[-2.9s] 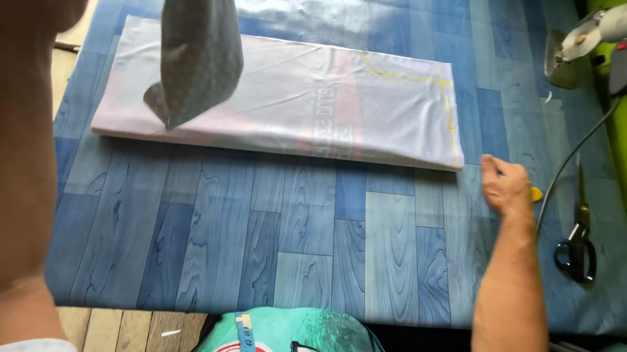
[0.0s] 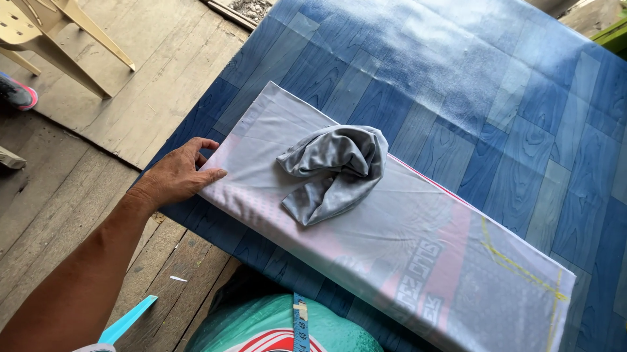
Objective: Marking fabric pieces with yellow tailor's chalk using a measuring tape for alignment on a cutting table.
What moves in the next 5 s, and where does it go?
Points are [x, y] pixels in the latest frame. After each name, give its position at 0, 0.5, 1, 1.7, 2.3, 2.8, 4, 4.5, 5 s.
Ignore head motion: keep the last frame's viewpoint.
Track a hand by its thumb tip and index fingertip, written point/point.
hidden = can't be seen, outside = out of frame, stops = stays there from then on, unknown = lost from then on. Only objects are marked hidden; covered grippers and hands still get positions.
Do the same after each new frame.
grey patterned fabric piece: [335, 171] [335, 171] [335, 171] [388, 186] [487, 308] [598, 320] [511, 351] [445, 291] [440, 283]
left hand: [221, 172]/[215, 149] [318, 126]/[320, 124] [416, 139]/[409, 143] [416, 133]/[424, 136] [509, 262]/[495, 225] [550, 252]/[604, 236] outside [442, 270]/[444, 277] [443, 249]/[440, 249]

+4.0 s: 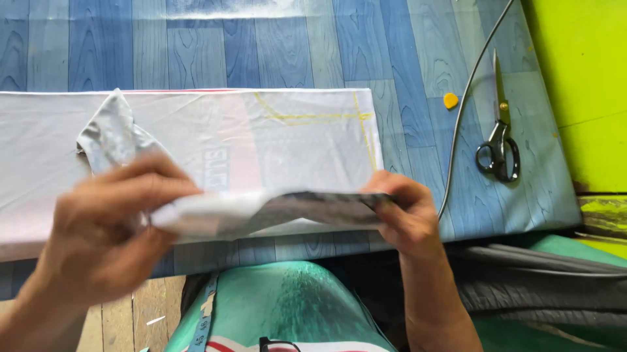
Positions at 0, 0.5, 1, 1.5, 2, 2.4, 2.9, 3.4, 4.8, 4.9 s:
grey patterned fabric piece: [220, 207] [237, 186] [238, 181] [232, 183] [234, 205] [238, 203] [242, 185] [244, 185] [239, 190] [238, 190]
left hand: [193, 214]/[210, 201] [224, 169]/[235, 174] [225, 148]/[229, 149] [224, 151]/[214, 149] [221, 212]/[218, 220] [225, 192]/[225, 203] [227, 173]/[223, 182] [231, 167]/[228, 168] [213, 182]/[214, 181] [214, 182]/[213, 182]
right hand: [379, 205]/[376, 203] [359, 167]/[365, 144] [351, 155]/[364, 126] [355, 142]/[363, 124] [382, 137]/[390, 110] [378, 137]/[385, 113] [358, 127]/[369, 111] [361, 124]/[368, 127] [353, 120]/[359, 117] [354, 121]/[358, 115]

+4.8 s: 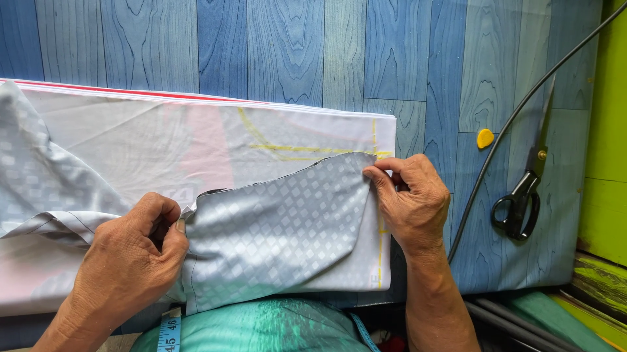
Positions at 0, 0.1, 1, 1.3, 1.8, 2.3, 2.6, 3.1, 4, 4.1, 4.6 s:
grey patterned fabric piece: [208, 240] [207, 239] [204, 246] [209, 249] [208, 246] [207, 244] [203, 241] [196, 237] [198, 229] stops
left hand: [173, 230]/[174, 230] [173, 231]/[173, 231] [172, 243]/[198, 221] [171, 243]/[200, 225] [171, 237]/[196, 213] [173, 241]/[199, 215] [168, 233]/[191, 209] [154, 213]/[178, 186] [165, 186]/[178, 163] [172, 182]/[178, 163] [170, 183]/[179, 163]
right hand: [367, 168]/[377, 167] [368, 168]/[375, 162] [364, 174]/[372, 162] [364, 177]/[373, 166] [366, 176]/[373, 165] [373, 171]/[353, 163] [377, 171]/[351, 163] [389, 183]/[338, 161] [330, 175]/[317, 164] [319, 171]/[319, 167] [298, 165]/[323, 171]

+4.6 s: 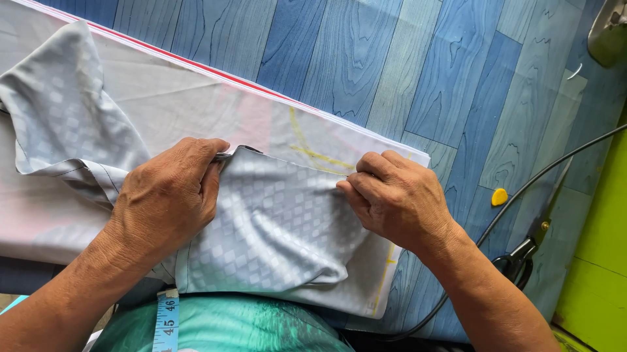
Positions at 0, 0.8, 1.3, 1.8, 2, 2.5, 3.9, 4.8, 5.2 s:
grey patterned fabric piece: [223, 215] [215, 212] [212, 194] [203, 195] [206, 192] [206, 186] [202, 183] [206, 190] [216, 189]
left hand: [210, 164]/[225, 147] [219, 136]/[226, 128] [245, 104]/[235, 98] [251, 104]/[237, 92] [250, 101]/[235, 97] [247, 108]/[234, 111] [245, 109]/[244, 108] [258, 119]/[249, 101] [249, 109]/[249, 97]
right hand: [339, 179]/[361, 191] [358, 182]/[319, 173] [338, 192]/[320, 175] [333, 188]/[325, 186] [332, 189]/[298, 165] [329, 186]/[295, 161] [325, 182]/[293, 159] [332, 194]/[294, 160] [326, 199]/[297, 163]

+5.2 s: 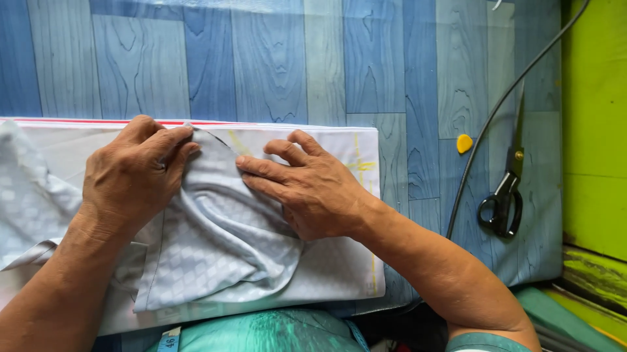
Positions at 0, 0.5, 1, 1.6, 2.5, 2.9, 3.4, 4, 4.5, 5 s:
grey patterned fabric piece: [181, 225] [182, 219] [189, 217] [185, 226] [181, 227] [182, 231] [146, 237] [152, 256] stops
yellow tailor's chalk: [463, 144] [463, 144] [463, 144] [463, 144] [466, 144] [464, 137] [283, 159] [253, 166] [240, 140] [223, 165]
left hand: [192, 142]/[187, 131] [191, 143]/[187, 124] [191, 142]/[188, 127] [195, 145]/[192, 131] [191, 144]/[188, 136] [194, 143]/[187, 134] [216, 266]/[229, 270] [278, 226]/[263, 174] [273, 219]/[263, 170] [249, 209]/[253, 197]
right hand: [288, 200]/[246, 177] [291, 221]/[267, 201] [354, 238]/[348, 223] [443, 167]/[444, 152] [456, 148]/[467, 142] [454, 139]/[457, 126] [285, 162]/[281, 156] [260, 168]/[253, 162] [246, 148]/[237, 138] [231, 162]/[226, 166]

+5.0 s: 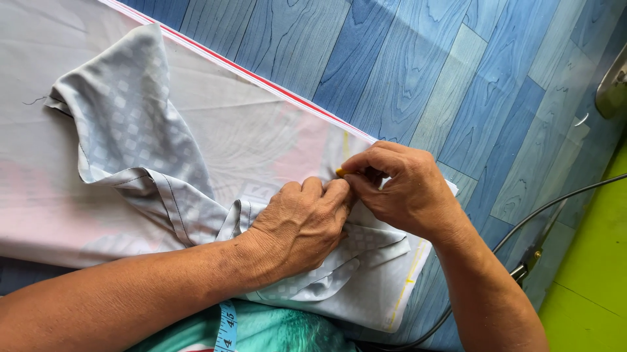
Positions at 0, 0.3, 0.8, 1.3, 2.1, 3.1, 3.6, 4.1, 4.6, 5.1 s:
yellow tailor's chalk: [341, 172] [330, 148] [363, 62] [412, 199] [519, 199] [420, 211] [412, 206] [374, 193] [348, 180] [327, 156]
left hand: [329, 216]/[335, 206] [333, 226]/[325, 214] [340, 238]/[351, 193] [299, 158]/[306, 137] [353, 260]/[365, 216] [403, 285]/[407, 244] [403, 283]/[410, 240] [397, 272]/[416, 234] [399, 283]/[421, 236] [401, 286]/[410, 244]
right hand: [347, 172]/[343, 175] [334, 155]/[333, 147] [367, 65]/[372, 48] [412, 197]/[412, 189] [505, 199]/[518, 193] [418, 204]/[418, 204] [420, 202]/[412, 201] [378, 191]/[376, 189] [352, 179]/[352, 177] [330, 153]/[330, 152]

